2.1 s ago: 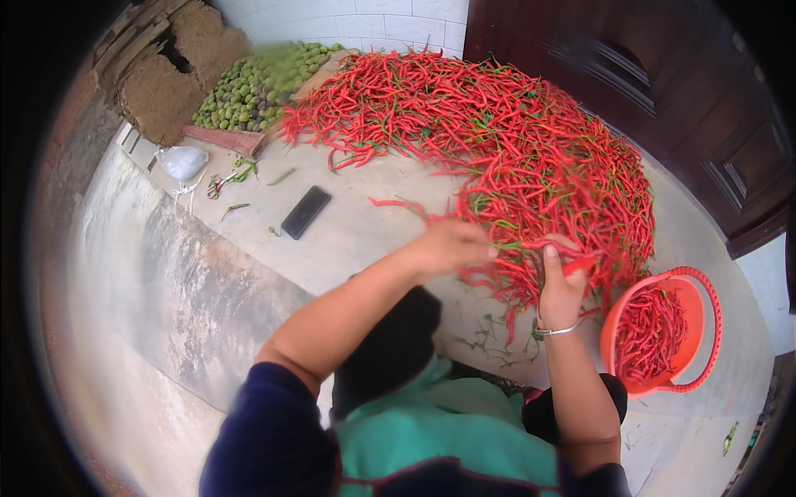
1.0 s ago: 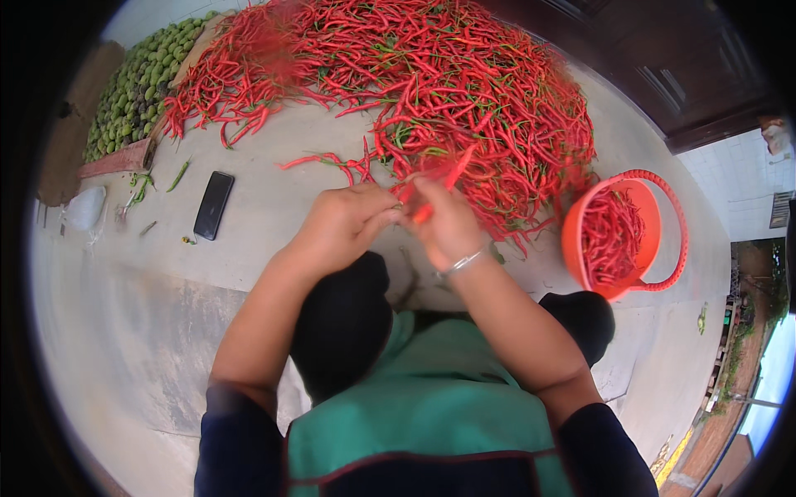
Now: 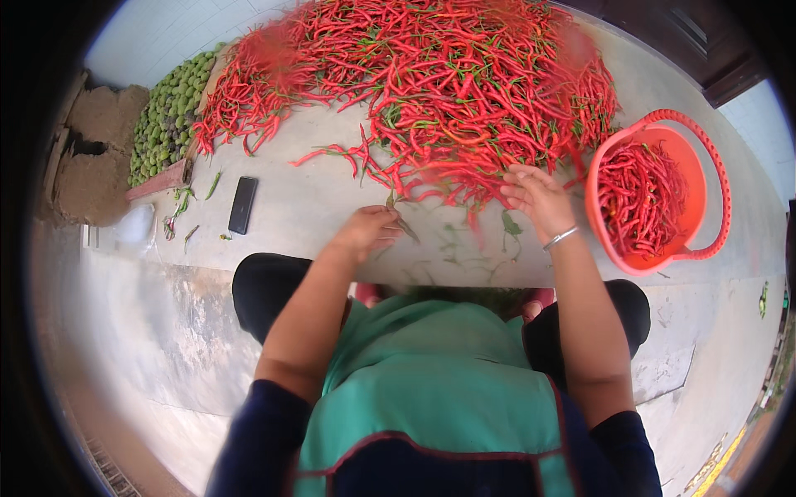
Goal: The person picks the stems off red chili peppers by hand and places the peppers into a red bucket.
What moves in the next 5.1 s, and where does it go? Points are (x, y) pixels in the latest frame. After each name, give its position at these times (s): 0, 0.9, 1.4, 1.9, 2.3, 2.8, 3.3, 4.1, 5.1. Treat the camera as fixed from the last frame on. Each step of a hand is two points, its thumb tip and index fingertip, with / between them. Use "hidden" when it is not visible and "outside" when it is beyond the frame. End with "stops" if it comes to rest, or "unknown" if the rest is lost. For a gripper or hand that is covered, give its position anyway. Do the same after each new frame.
small bunch of red chili peppers: (323, 153) (323, 168) (408, 93) (493, 158) (512, 176) (503, 181) (504, 175) (493, 234) (497, 178)
left hand: (393, 216)/(394, 220) (338, 164)/(340, 155) (407, 104)/(405, 112) (486, 141)/(486, 148) (492, 158)/(502, 140) (491, 151)/(495, 147) (492, 152)/(491, 148) (480, 230)/(467, 231) (469, 180)/(476, 167)
right hand: (520, 173)/(511, 168) (484, 243)/(488, 227) (447, 153)/(447, 134) (518, 169)/(522, 170) (510, 167)/(505, 180) (507, 154)/(502, 142) (499, 181)/(504, 189) (490, 237)/(485, 246) (478, 187)/(478, 176)

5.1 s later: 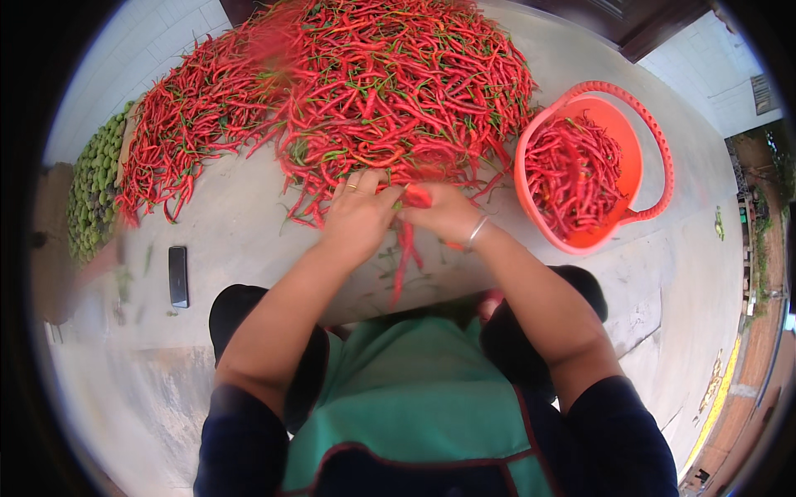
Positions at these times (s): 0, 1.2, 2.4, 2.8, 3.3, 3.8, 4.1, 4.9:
red chili pepper: hidden (399, 216) (412, 210) (437, 209) hidden hidden hidden hidden
handful of red chili peppers: hidden hidden hidden hidden hidden (471, 220) (451, 166) (442, 198)
left hand: (389, 209)/(393, 193) (405, 225)/(386, 223) (414, 221)/(406, 221) (433, 226)/(428, 219) (400, 240)/(399, 231) (403, 243)/(403, 230) (408, 185)/(408, 173) (416, 179)/(412, 187)
right hand: (400, 214)/(399, 201) (466, 200)/(468, 181) (434, 201)/(436, 209) (452, 193)/(446, 201) (497, 181)/(491, 180) (472, 218)/(474, 204) (453, 181)/(461, 159) (440, 218)/(441, 210)

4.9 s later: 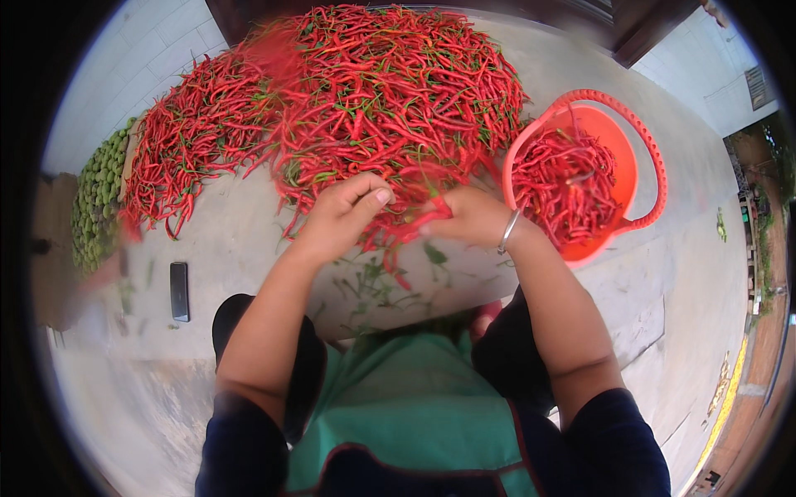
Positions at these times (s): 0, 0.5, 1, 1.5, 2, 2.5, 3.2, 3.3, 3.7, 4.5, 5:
handful of red chili peppers: (425, 217) (412, 241) (427, 185) (446, 173) (425, 183) (473, 148) hidden hidden hidden hidden hidden
small bunch of long red chili peppers: hidden hidden hidden hidden hidden (397, 273) (397, 273) (393, 254) (416, 241) (433, 175) (428, 170)
left hand: (396, 200)/(393, 207) (400, 206)/(395, 218) (372, 190)/(376, 202) (380, 187)/(386, 198) (416, 219)/(405, 206) (407, 215)/(405, 217) (303, 246)/(299, 224) (304, 245)/(301, 224) (337, 226)/(339, 210) (361, 178)/(375, 201) (419, 219)/(413, 221)
right hand: (423, 237)/(425, 229) (410, 255)/(413, 240) (419, 196)/(418, 201) (444, 161)/(429, 158) (421, 179)/(407, 172) (466, 155)/(457, 147) (395, 254)/(411, 245) (393, 262)/(406, 252) (417, 234)/(419, 245) (437, 161)/(427, 182) (441, 166)/(426, 179)

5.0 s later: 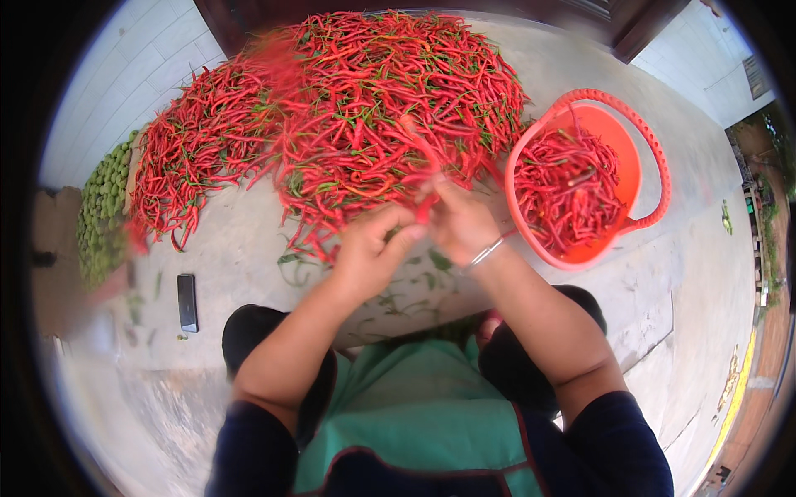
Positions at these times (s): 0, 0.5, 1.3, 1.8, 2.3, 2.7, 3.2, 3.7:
handful of long red chili peppers: hidden (477, 229) (462, 215) (460, 223) (409, 145) (390, 200) (403, 182) (408, 227)
left hand: (421, 229)/(415, 231) (355, 245)/(351, 243) (359, 251)/(358, 243) (353, 255)/(352, 245) (335, 201)/(333, 185) (336, 207)/(341, 187) (306, 176)/(323, 184) (378, 237)/(371, 236)
right hand: (442, 174)/(428, 188) (529, 193)/(520, 187) (459, 224)/(468, 208) (453, 213)/(467, 211) (434, 142)/(435, 144) (418, 180)/(415, 187) (434, 173)/(425, 182) (419, 212)/(421, 218)

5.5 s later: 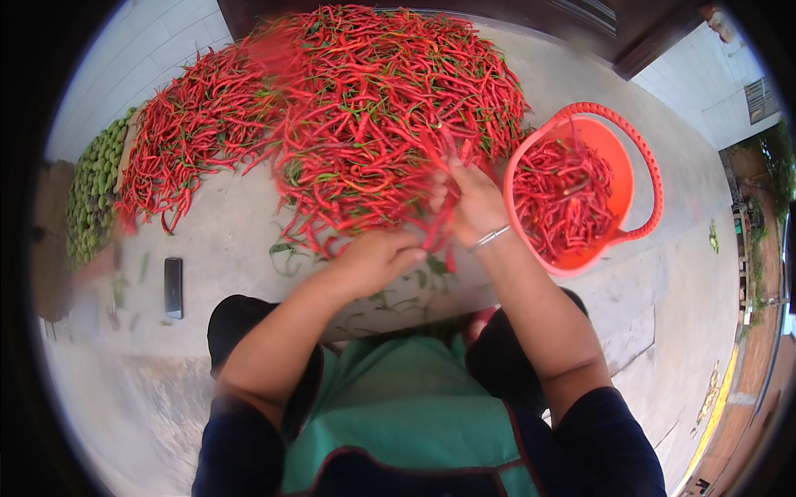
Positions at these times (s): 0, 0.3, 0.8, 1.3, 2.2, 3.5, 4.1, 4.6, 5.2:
handful of long red chili peppers: (445, 193) (474, 183) (594, 177) hidden hidden hidden hidden hidden hidden
small bunch of red chili peppers: hidden hidden (457, 246) (446, 239) (437, 220) (440, 190) (427, 204) (506, 208) hidden
left hand: (420, 254)/(411, 252) (422, 201)/(419, 222) (403, 227)/(399, 227) (341, 263)/(341, 244) (355, 259)/(357, 240) (427, 237)/(421, 240) (408, 232)/(409, 230) (435, 271)/(429, 265) (380, 232)/(380, 213)
right hand: (457, 158)/(448, 161) (496, 161)/(488, 163) (580, 169)/(583, 166) (451, 242)/(459, 247) (436, 221)/(442, 227) (427, 176)/(419, 174) (419, 184)/(405, 182) (500, 185)/(487, 188) (455, 188)/(444, 177)

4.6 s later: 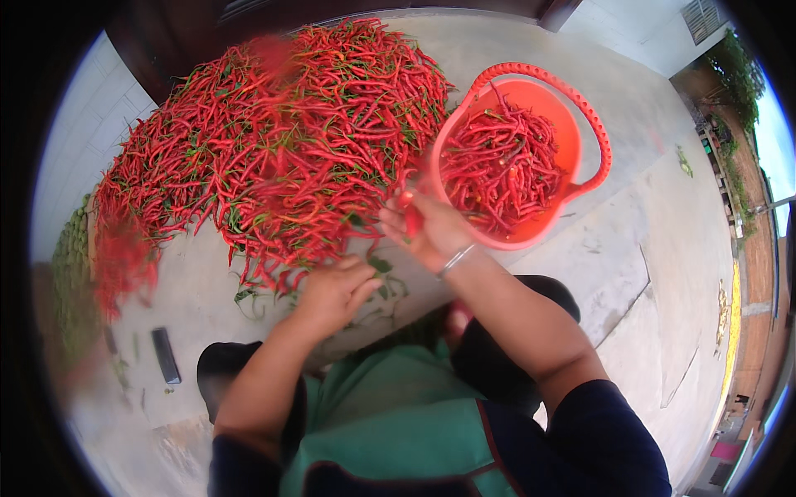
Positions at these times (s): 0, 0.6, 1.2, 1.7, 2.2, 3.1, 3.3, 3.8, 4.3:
bunch of thick red and orange chili peppers: hidden hidden (287, 228) (342, 223) (342, 238) (375, 216) (404, 191) (460, 177) (381, 173)
left hand: (374, 284)/(367, 280) (329, 254)/(324, 236) (297, 234)/(293, 222) (306, 261)/(310, 245) (326, 249)/(333, 249) (348, 269)/(348, 279) (364, 272)/(365, 268) (358, 237)/(356, 235) (360, 190)/(363, 195)
right hand: (419, 180)/(406, 188) (364, 200)/(356, 190) (319, 205)/(305, 226) (353, 175)/(335, 199) (330, 225)/(328, 231) (361, 194)/(353, 209) (398, 166)/(386, 183) (448, 163)/(438, 174) (373, 183)/(368, 172)

